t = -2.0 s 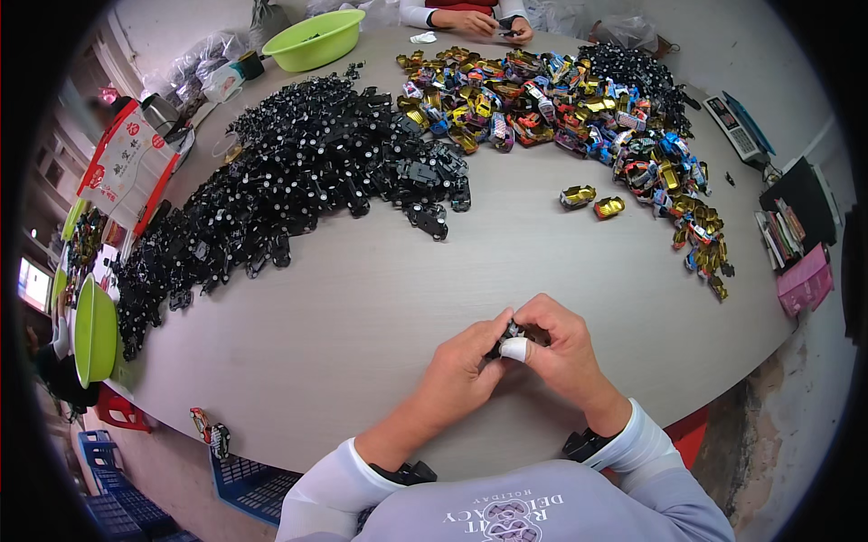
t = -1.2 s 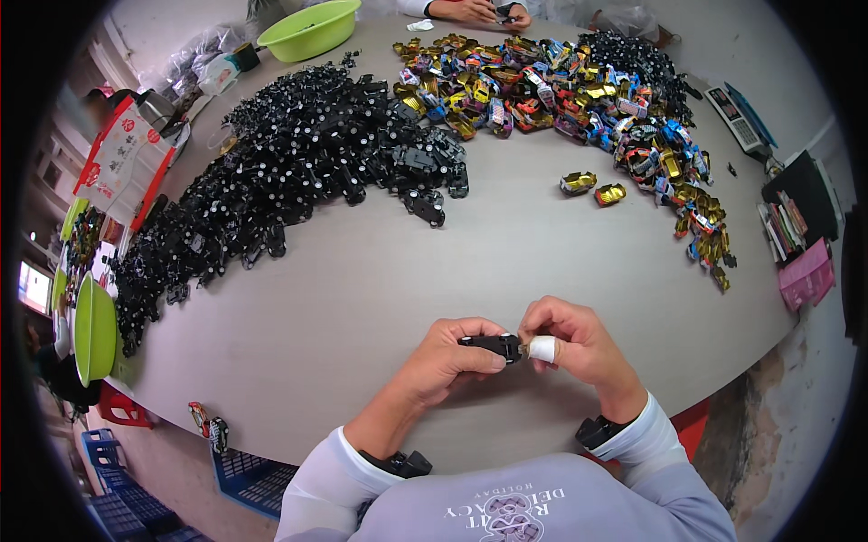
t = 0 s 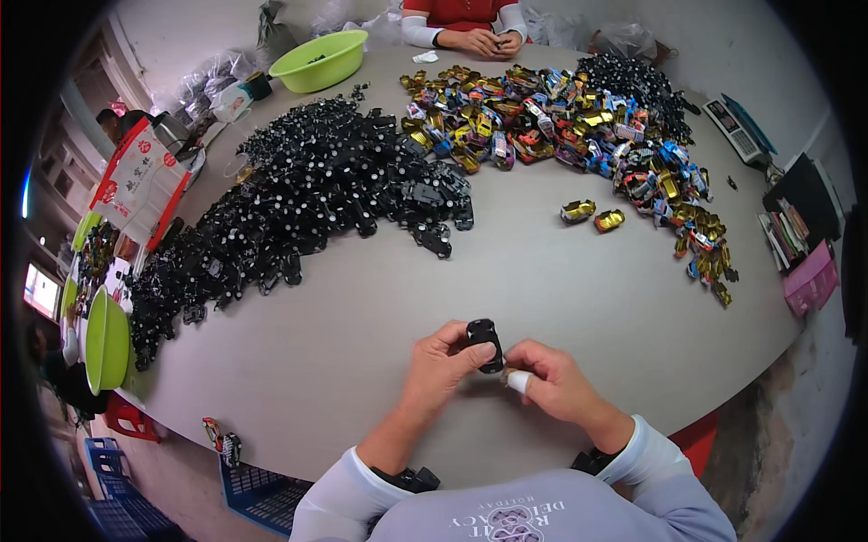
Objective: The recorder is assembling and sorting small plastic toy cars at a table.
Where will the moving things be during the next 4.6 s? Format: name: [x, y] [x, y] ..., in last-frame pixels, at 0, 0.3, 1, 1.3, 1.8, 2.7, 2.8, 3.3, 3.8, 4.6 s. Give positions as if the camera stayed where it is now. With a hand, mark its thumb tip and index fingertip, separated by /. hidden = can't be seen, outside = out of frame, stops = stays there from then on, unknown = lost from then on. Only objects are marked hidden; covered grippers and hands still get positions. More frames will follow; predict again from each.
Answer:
black-bottomed toy car: [484, 344] [500, 361] [494, 374] [407, 384] [272, 427] stops
orange and gold car shell: [609, 220] [609, 220] [609, 220] [609, 220] [598, 238] [549, 295] [544, 305] [525, 323] [548, 315] [548, 323]
black car chassis: [433, 240] [433, 240] [433, 240] [433, 240] [433, 240] [433, 288] [434, 290] [494, 328] [500, 325] [506, 335]
left hand: [486, 346]/[484, 334] [501, 371]/[511, 349] [502, 384]/[505, 372] [414, 390]/[417, 373] [383, 302]/[389, 272] [429, 301]/[427, 277] [436, 303]/[431, 283] [507, 342]/[511, 315] [504, 338]/[505, 311] [506, 349]/[510, 317]
right hand: [515, 372]/[510, 371] [539, 347]/[537, 347] [515, 372]/[512, 371] [571, 287]/[558, 272] [600, 243]/[597, 228] [553, 310]/[544, 286] [540, 318]/[536, 291] [527, 335]/[520, 305] [547, 331]/[547, 289] [546, 344]/[545, 306]

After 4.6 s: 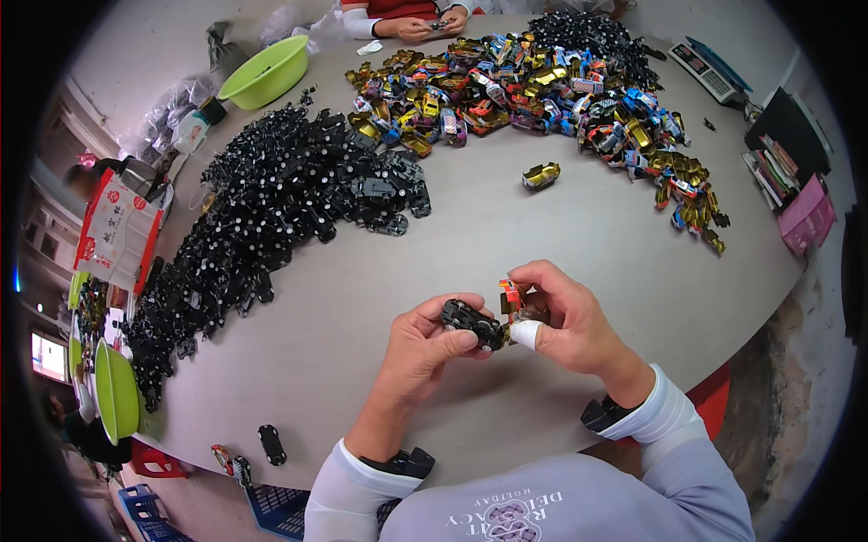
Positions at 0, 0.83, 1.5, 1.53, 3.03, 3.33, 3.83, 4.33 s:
orange and gold car shell: [513, 306] [493, 326] [505, 331] [505, 331] [484, 355] [481, 354] [480, 346] [471, 337]
black car chassis: [472, 324] [480, 332] [494, 333] [494, 333] [481, 349] [478, 350] [476, 342] [469, 332]
left hand: [475, 338]/[478, 303] [495, 350]/[495, 304] [505, 345]/[506, 304] [505, 346]/[507, 305] [491, 356]/[500, 344] [496, 357]/[500, 347] [492, 348]/[488, 334] [474, 330]/[472, 311]
right hand: [518, 328]/[510, 287] [508, 346]/[489, 319] [515, 351]/[501, 324] [516, 352]/[502, 325] [524, 344]/[521, 346] [515, 348]/[514, 345] [524, 331]/[518, 330] [508, 352]/[496, 348]

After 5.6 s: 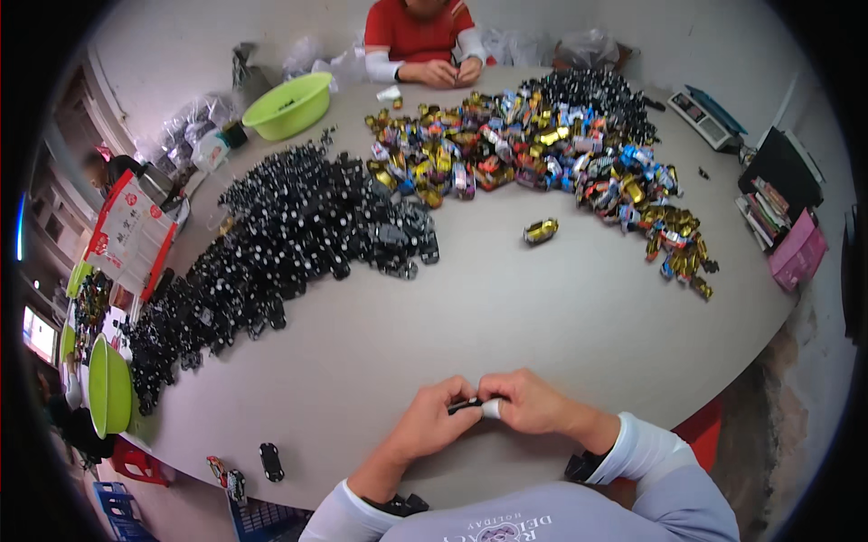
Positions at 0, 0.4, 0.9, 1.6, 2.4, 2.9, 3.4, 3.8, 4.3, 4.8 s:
orange and gold car shell: [467, 406] [297, 438] hidden hidden hidden hidden hidden hidden hidden hidden
black car chassis: [464, 404] [297, 436] hidden hidden hidden hidden hidden hidden hidden hidden
dark striped gold car shell: [540, 232] [539, 229] [518, 287] [465, 335] [489, 332] [496, 330] [471, 363] [459, 369] [470, 364] [476, 357]
black car chassis: hidden hidden hidden hidden [411, 287] [392, 294] [446, 353] [454, 364] [461, 369] [454, 361]
left hand: [476, 411]/[474, 402] [300, 433]/[294, 426] [342, 389]/[333, 373] [467, 346]/[461, 305] [407, 299]/[403, 286] [412, 315]/[410, 307] [435, 349]/[443, 319] [455, 354]/[458, 341] [455, 373]/[463, 342] [451, 368]/[453, 336]
right hand: [488, 406]/[489, 405] [546, 239]/[539, 236] [529, 275]/[522, 250] [518, 321]/[499, 302] [505, 346]/[505, 331] [497, 341]/[496, 323] [480, 365]/[477, 346] [478, 378]/[475, 356] [485, 371]/[479, 349] [487, 372]/[486, 343]

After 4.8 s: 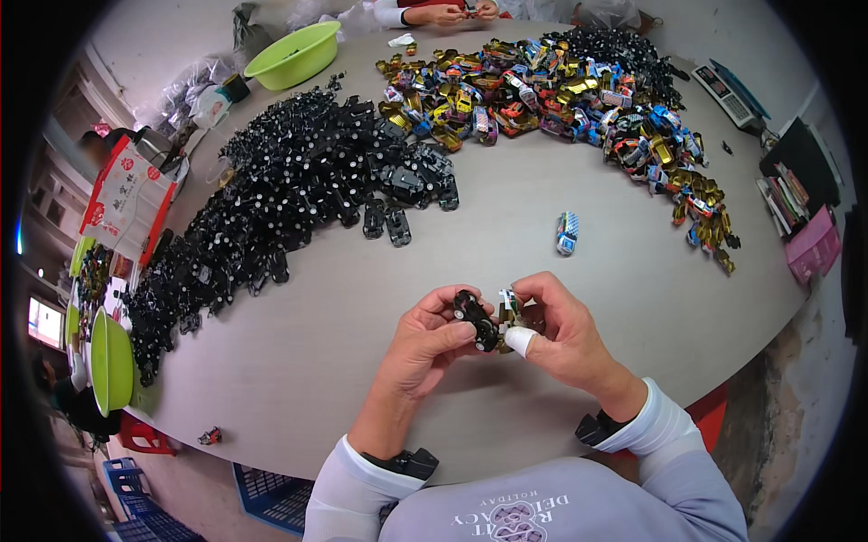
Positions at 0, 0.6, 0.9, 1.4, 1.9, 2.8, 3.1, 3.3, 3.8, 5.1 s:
dark striped gold car shell: [509, 316] [501, 319] [496, 322] [502, 326] [504, 345] [496, 356] [494, 359] [494, 353] stops
black car chassis: [475, 320] [483, 324] [487, 325] [495, 332] [498, 342] [493, 352] [491, 355] [491, 351] stops
left hand: [471, 327]/[474, 291] [486, 336]/[482, 300] [492, 344]/[490, 304] [514, 353]/[510, 302] [505, 356]/[517, 345] [506, 365]/[512, 350] [502, 368]/[509, 356] [504, 368]/[507, 359] [509, 364]/[508, 356] [507, 355]/[511, 337]
right hand: [512, 333]/[512, 300] [514, 338]/[505, 305] [509, 345]/[496, 314] [509, 329]/[510, 318] [519, 360]/[516, 337] [535, 359]/[536, 356] [532, 359]/[530, 357] [526, 353]/[522, 354] [529, 353]/[535, 354] [530, 347]/[528, 345]

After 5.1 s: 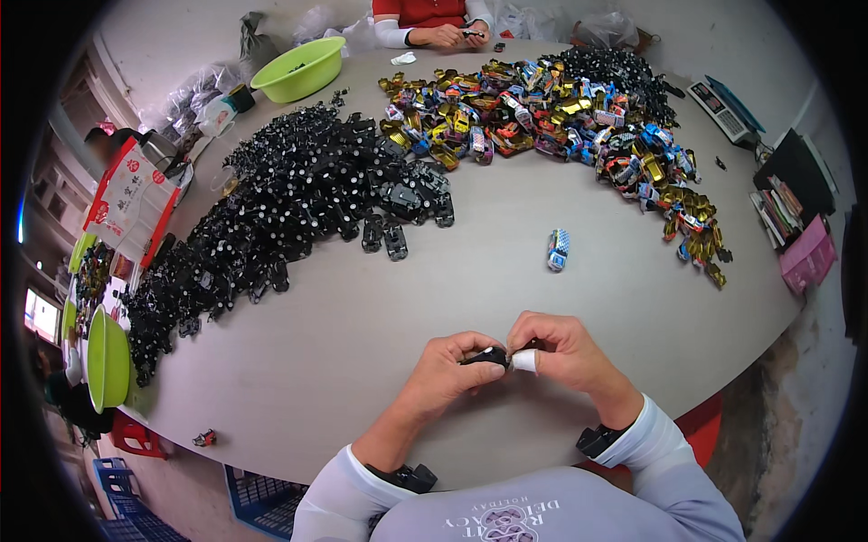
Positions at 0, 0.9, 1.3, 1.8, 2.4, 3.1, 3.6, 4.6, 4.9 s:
dark striped gold car shell: [488, 359] [484, 367] [417, 407] hidden hidden hidden hidden hidden hidden
blue and white car shell: [557, 249] [557, 249] [557, 249] [557, 250] [545, 255] [511, 320] [494, 338] [506, 328] [507, 326]
black car chassis: [486, 356] [481, 365] [415, 405] hidden hidden hidden hidden hidden hidden
black car chassis: [395, 240] [395, 240] [395, 240] [395, 240] [422, 285] [453, 328] [469, 335] [471, 331] [469, 328]
left hand: [498, 367]/[502, 350] [498, 377]/[498, 365] [428, 417]/[431, 400] [289, 370]/[284, 357] [416, 300]/[408, 277] [446, 339]/[447, 304] [463, 331]/[466, 301] stops
right hand: [520, 359]/[519, 357] [513, 366]/[509, 365] [503, 383]/[501, 367] [558, 245]/[572, 241] [554, 266]/[541, 249] [513, 311]/[507, 298] [504, 322]/[498, 317] [509, 326]/[510, 312] [514, 329]/[516, 311]

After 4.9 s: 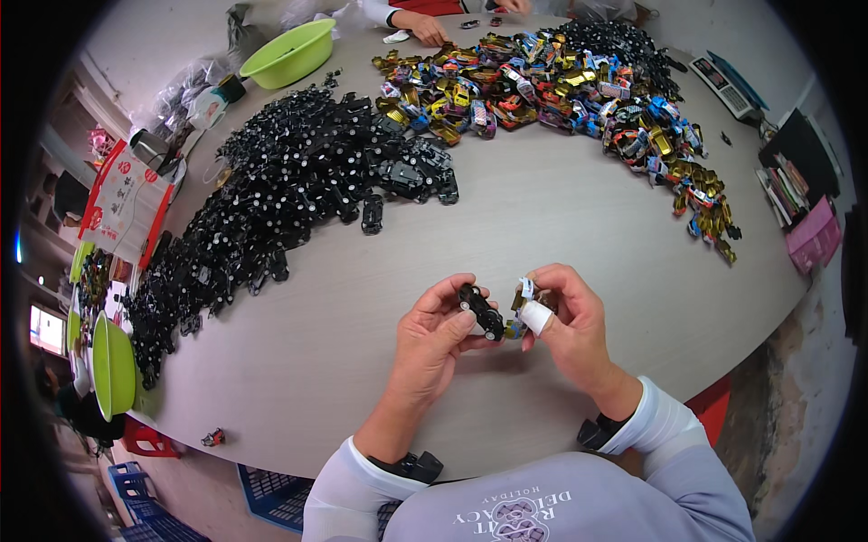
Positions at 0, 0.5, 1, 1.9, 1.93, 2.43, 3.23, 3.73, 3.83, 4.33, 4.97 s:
blue and white car shell: [521, 308] [528, 312] [531, 308] [509, 324] [510, 322] [511, 327] [501, 352] [493, 350] [492, 348] [497, 349] [503, 358]
black car chassis: [480, 310] [480, 308] [479, 308] [498, 330] [499, 329] [499, 335] [500, 347] [490, 344] [489, 343] [495, 347] [499, 356]
left hand: [472, 312]/[472, 277] [469, 310]/[467, 275] [469, 312]/[465, 274] [493, 336]/[494, 298] [494, 337]/[496, 298] [495, 333]/[504, 306] [506, 344]/[512, 344] [495, 349]/[498, 344] [494, 347]/[498, 332] [497, 335]/[504, 328] [503, 355]/[511, 352]
right hand: [527, 309]/[528, 290] [533, 324]/[545, 297] [542, 311]/[550, 289] [521, 335]/[514, 314] [520, 336]/[513, 315] [513, 337]/[511, 316] [529, 343]/[527, 341] [514, 343]/[506, 336] [515, 343]/[507, 335] [535, 326]/[533, 327] [523, 348]/[522, 350]

